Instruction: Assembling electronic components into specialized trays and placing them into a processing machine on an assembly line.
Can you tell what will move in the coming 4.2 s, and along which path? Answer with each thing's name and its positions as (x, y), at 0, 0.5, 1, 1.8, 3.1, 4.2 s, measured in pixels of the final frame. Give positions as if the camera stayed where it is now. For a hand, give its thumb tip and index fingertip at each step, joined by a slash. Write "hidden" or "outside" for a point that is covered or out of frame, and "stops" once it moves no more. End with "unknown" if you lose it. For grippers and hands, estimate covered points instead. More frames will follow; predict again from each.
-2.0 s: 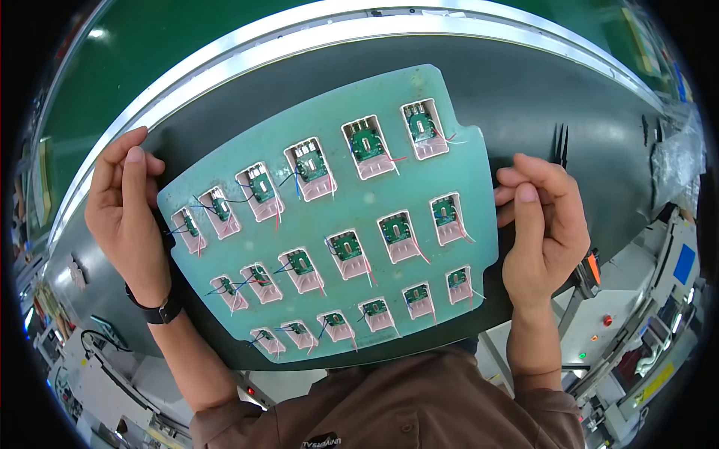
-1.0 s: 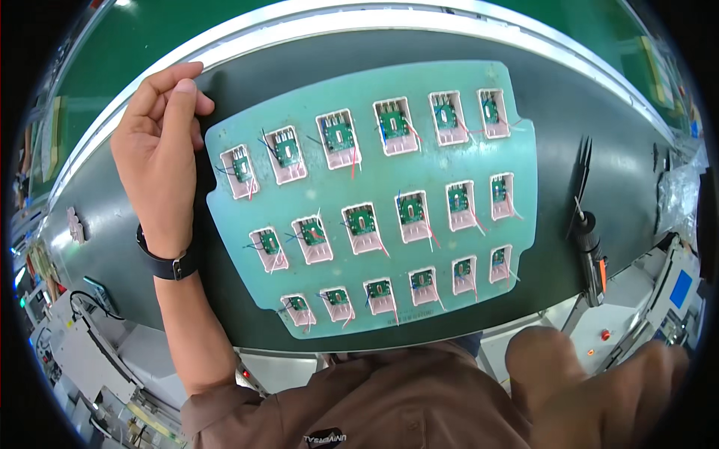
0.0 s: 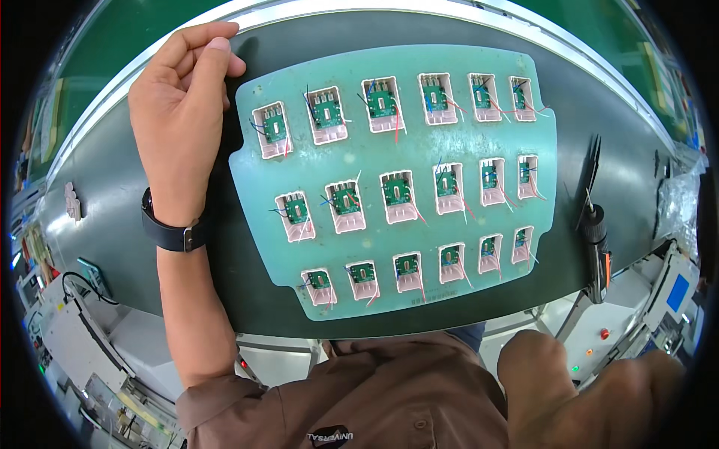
left hand: (221, 43)/(236, 30) (230, 38)/(242, 24) (223, 40)/(236, 25) (200, 46)/(208, 29) (216, 44)/(227, 26) (242, 38)/(253, 36)

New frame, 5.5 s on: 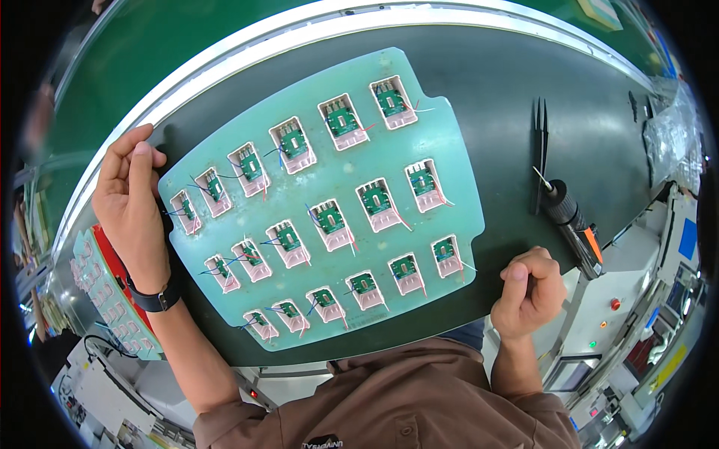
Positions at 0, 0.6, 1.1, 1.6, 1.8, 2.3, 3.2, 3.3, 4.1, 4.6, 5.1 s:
green component tray with yellow base: (317, 208) (317, 208) (317, 208) (324, 209) (337, 203) (263, 16) outside outside (74, 146) stops
green component tray with red base: (112, 297) (112, 297) (112, 297) (112, 297) (112, 297) (112, 297) (112, 297) (124, 284) (176, 271) (361, 237) (345, 265)
left hand: (143, 144)/(150, 126) (140, 145)/(147, 127) (148, 147)/(157, 139) (191, 263)/(193, 256) (220, 258)/(210, 223) (140, 69)/(159, 58) (71, 256)/(70, 254) (85, 281)/(88, 280) (124, 263)/(124, 242) (264, 208)/(273, 161) (221, 287)/(224, 261)
right hand: (511, 258)/(517, 267) (512, 260)/(516, 269) (529, 252)/(522, 264) (485, 193)/(469, 148) (476, 200)/(451, 159) outside outside outside (419, 191)/(412, 111) (487, 239)/(491, 201) (474, 272)/(482, 228)

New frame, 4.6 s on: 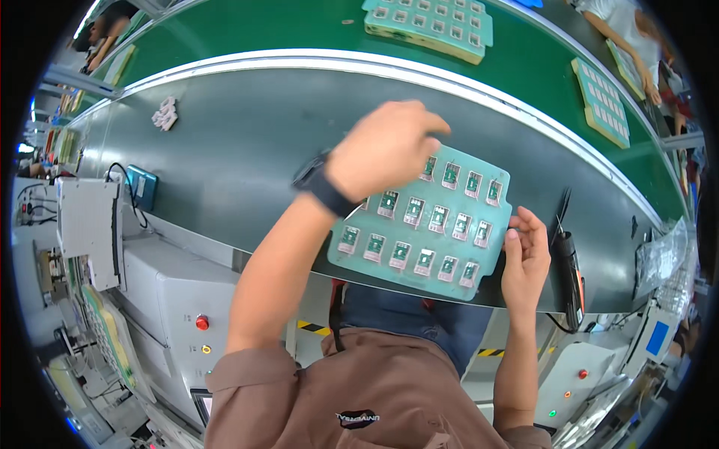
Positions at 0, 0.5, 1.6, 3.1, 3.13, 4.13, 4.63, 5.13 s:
green component tray with red base: (425, 220) (421, 216) (445, 230) (544, 283) (546, 280) (551, 262) stops
left hand: (427, 139)/(440, 125) (354, 172)/(358, 164) (378, 213)/(385, 190) (546, 170)/(557, 180) (548, 174)/(559, 182) (550, 175)/(556, 165) (489, 102)/(501, 104) (294, 24)/(304, 17)
right hand: (511, 231)/(519, 210) (499, 248)/(510, 226) (521, 270)/(522, 249) (535, 377)/(542, 360) (534, 369)/(541, 354) (521, 336)/(535, 342) (436, 258)/(462, 258) (324, 171)/(332, 151)

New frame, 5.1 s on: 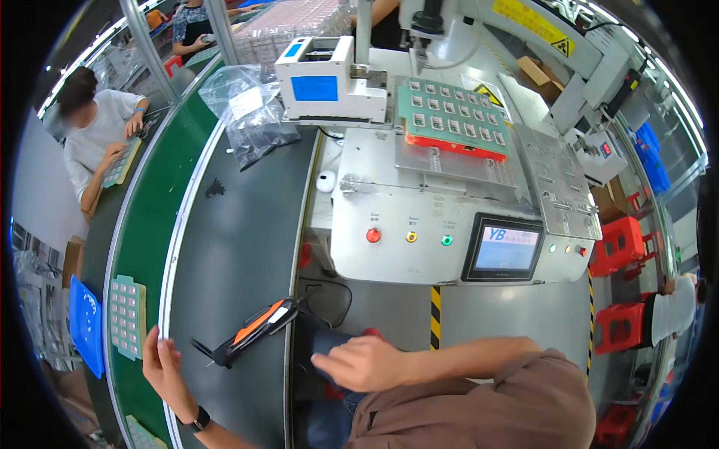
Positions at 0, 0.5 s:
left hand: (162, 344)/(158, 331) (184, 418)/(175, 411)
right hand: (339, 370)/(320, 356) (234, 435)/(216, 429)

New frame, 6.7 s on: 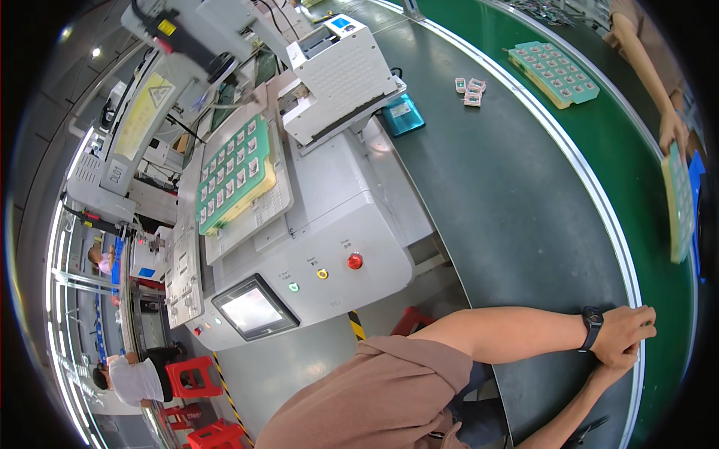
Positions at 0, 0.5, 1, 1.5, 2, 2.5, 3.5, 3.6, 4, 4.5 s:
left hand: (627, 352)/(646, 335) (628, 348)/(645, 335) (626, 353)/(647, 330) (624, 356)/(648, 329) (625, 356)/(647, 330) (622, 357)/(645, 331) (626, 311)/(643, 294) stops

